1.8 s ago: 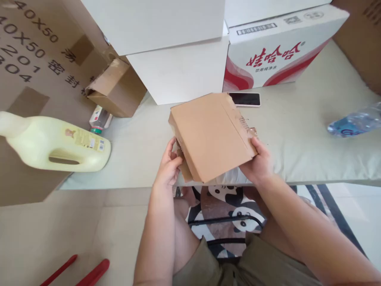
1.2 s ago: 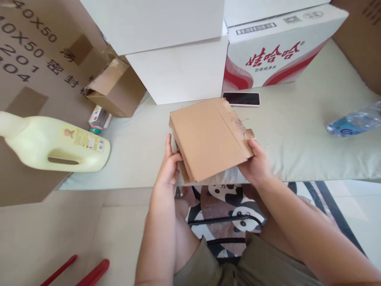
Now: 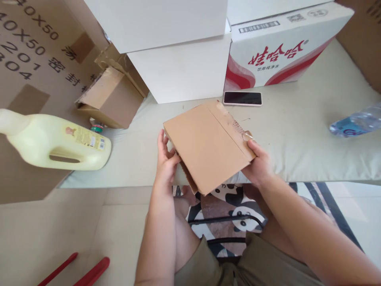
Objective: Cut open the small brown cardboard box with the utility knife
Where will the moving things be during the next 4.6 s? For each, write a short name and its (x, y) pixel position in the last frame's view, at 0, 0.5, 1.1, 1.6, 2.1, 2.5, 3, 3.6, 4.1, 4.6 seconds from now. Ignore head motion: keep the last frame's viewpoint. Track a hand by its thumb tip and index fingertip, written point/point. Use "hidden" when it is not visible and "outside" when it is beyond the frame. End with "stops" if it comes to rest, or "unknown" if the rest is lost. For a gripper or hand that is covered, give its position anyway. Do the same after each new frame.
small brown cardboard box: (208, 147) (210, 149) (211, 150) (213, 152) (185, 130) (185, 126) (199, 121) (220, 119) (223, 121) (231, 121)
white utility knife: hidden hidden hidden hidden (239, 139) (239, 139) (240, 143) (222, 161) (223, 160) (230, 166)
left hand: (184, 153)/(162, 128) (183, 161)/(169, 135) (178, 163)/(171, 143) (182, 163)/(174, 143) (169, 152)/(158, 143) (173, 150)/(160, 143) (187, 144)/(174, 140) (192, 141)/(192, 143) (195, 147)/(195, 146) (200, 146)/(199, 147)
right hand: (246, 139)/(237, 138) (248, 139)/(240, 137) (250, 139)/(240, 138) (254, 137)/(243, 137) (253, 135)/(244, 131) (262, 131)/(256, 127) (248, 151)/(244, 151) (229, 169)/(221, 159) (224, 171)/(219, 159) (230, 166)/(218, 167)

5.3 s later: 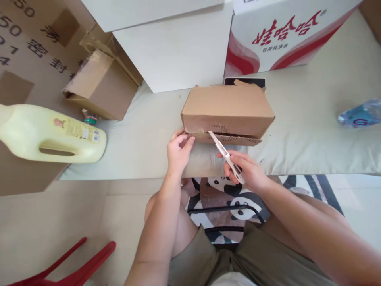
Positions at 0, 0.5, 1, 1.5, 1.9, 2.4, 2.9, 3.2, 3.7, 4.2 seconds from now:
small brown cardboard box: (227, 113) (225, 112) (228, 111) (227, 111) (223, 111) (231, 110) (231, 111) (231, 112) (236, 119) (236, 118)
left hand: (194, 138)/(193, 138) (193, 136)/(191, 137) (197, 138)/(196, 141) (196, 137)/(194, 138) (192, 135)/(191, 135) (193, 136)/(192, 137) (194, 137)/(193, 140) (195, 138)/(195, 144) stops

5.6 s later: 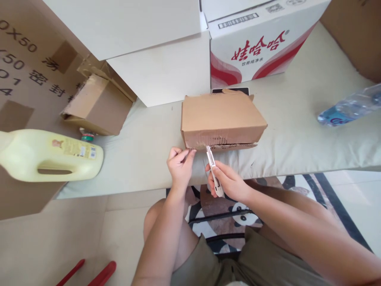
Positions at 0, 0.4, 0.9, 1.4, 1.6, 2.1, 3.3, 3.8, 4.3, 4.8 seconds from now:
small brown cardboard box: (223, 120) (209, 122) (216, 121) (214, 121) (212, 120) (213, 120) (201, 119) (205, 120) (208, 120) (212, 120)
white utility knife: (214, 169) (209, 166) (211, 161) (206, 157) (204, 157) (208, 156) (219, 150) (207, 156) stops
left hand: (193, 149)/(194, 154) (183, 145)/(181, 147) (195, 151)/(190, 154) (192, 152)/(191, 152) (191, 151)/(192, 152) (193, 152)/(192, 154) (183, 148)/(182, 151) (186, 149)/(185, 153) (188, 151)/(188, 153) (193, 151)/(191, 153)
right hand: (209, 165)/(207, 171) (209, 169)/(205, 175) (213, 167)/(204, 155) (216, 165)/(207, 153) (214, 164)/(205, 154) (219, 162)/(209, 153) (228, 156)/(220, 148) (217, 161)/(209, 152) stops

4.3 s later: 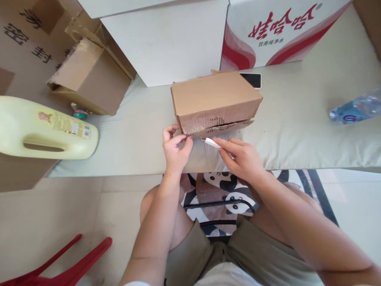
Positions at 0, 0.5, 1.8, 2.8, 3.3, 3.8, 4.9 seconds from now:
small brown cardboard box: (215, 104) (219, 105) (220, 105) (206, 102) (204, 108) (194, 109) (210, 112)
white utility knife: (211, 143) (211, 143) (215, 142) (220, 138) (214, 144) (221, 139) (209, 147)
left hand: (190, 137)/(190, 139) (195, 137)/(193, 140) (197, 138)/(197, 141) (187, 136)/(185, 138) (183, 133)/(180, 142) (171, 132)/(171, 129) (173, 131)/(179, 136)
right hand: (221, 149)/(212, 140) (221, 148)/(212, 140) (225, 147)/(216, 139) (230, 144)/(220, 137) (222, 149)/(213, 141) (230, 144)/(223, 138) (215, 151)/(211, 159)

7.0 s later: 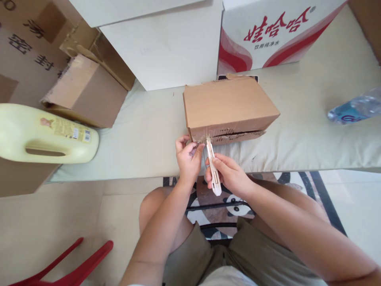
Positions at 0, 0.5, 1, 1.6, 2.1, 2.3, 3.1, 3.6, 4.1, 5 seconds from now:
small brown cardboard box: (229, 110) (228, 110) (222, 111) (225, 111) (223, 112) (221, 111) (220, 112) (220, 112) stops
white utility knife: (213, 166) (213, 167) (212, 167) (214, 166) (211, 167) (206, 169) (212, 164) (214, 164) (214, 167) (210, 169)
left hand: (203, 143)/(200, 148) (201, 143)/(199, 149) (197, 140)/(194, 147) (201, 142)/(199, 148) (196, 141)/(194, 146) (197, 140)/(194, 145) (193, 138)/(191, 143) (195, 138)/(193, 143) (200, 141)/(199, 146) (202, 146)/(204, 148)
right hand: (209, 158)/(208, 164) (208, 159)/(206, 167) (207, 160)/(205, 168) (210, 159)/(208, 167) (208, 159)/(205, 169) (204, 167)/(202, 176) (209, 159)/(206, 168) (213, 158)/(208, 167) (212, 159)/(208, 168) (208, 160)/(204, 170)

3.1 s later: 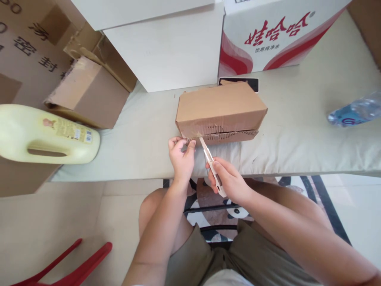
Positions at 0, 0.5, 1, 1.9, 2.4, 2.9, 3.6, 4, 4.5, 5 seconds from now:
small brown cardboard box: (220, 114) (220, 113) (225, 111) (222, 111) (200, 112) (185, 109) (196, 98) (170, 109) (198, 123) (198, 127)
white utility knife: (213, 166) (215, 166) (214, 169) (210, 171) (218, 144) (247, 126) (238, 131) (238, 131) hidden hidden
left hand: (194, 140)/(192, 144) (195, 140)/(193, 145) (200, 143)/(199, 147) (203, 148)/(204, 150) (172, 135)/(172, 135) (155, 135)/(157, 135) (160, 136)/(164, 147) (148, 138)/(147, 132) (156, 133)/(168, 128) (165, 137)/(168, 132)
right hand: (210, 161)/(206, 169) (213, 160)/(209, 168) (213, 161)/(208, 170) (208, 162)/(204, 171) (223, 152)/(220, 157) (251, 133)/(246, 135) (217, 157)/(210, 141) (219, 150)/(216, 137) (224, 146)/(221, 148) (228, 143)/(224, 138)

